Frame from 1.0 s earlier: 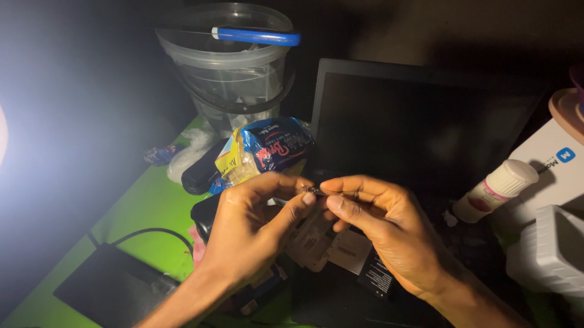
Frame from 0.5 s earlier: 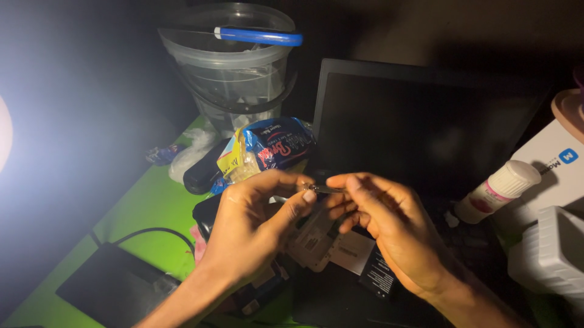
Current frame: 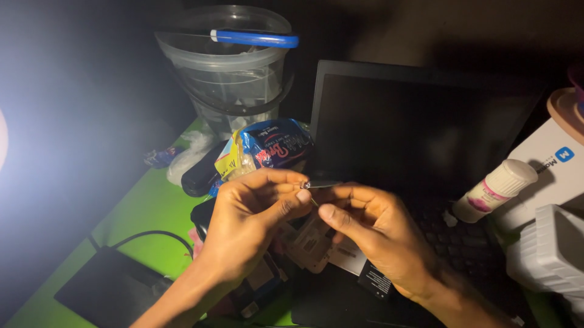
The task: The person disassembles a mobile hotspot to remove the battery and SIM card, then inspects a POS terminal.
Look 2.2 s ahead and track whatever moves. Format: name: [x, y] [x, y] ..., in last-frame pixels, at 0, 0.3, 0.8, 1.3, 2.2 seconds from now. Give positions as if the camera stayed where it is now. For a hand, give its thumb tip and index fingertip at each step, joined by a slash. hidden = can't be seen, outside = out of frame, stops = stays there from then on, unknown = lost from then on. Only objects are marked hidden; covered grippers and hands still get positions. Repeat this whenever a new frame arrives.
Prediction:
small metal nail clipper: [315, 187] [315, 185] [318, 186] [329, 192] [328, 186]
left hand: [301, 197]/[305, 183] [305, 200]/[306, 187] [310, 202]/[313, 194] [316, 207]/[315, 203] [309, 194]/[313, 195]
right hand: [325, 210]/[310, 200] [329, 209]/[316, 197] [341, 198]/[329, 190] [346, 195]/[335, 181] [352, 192]/[340, 175]

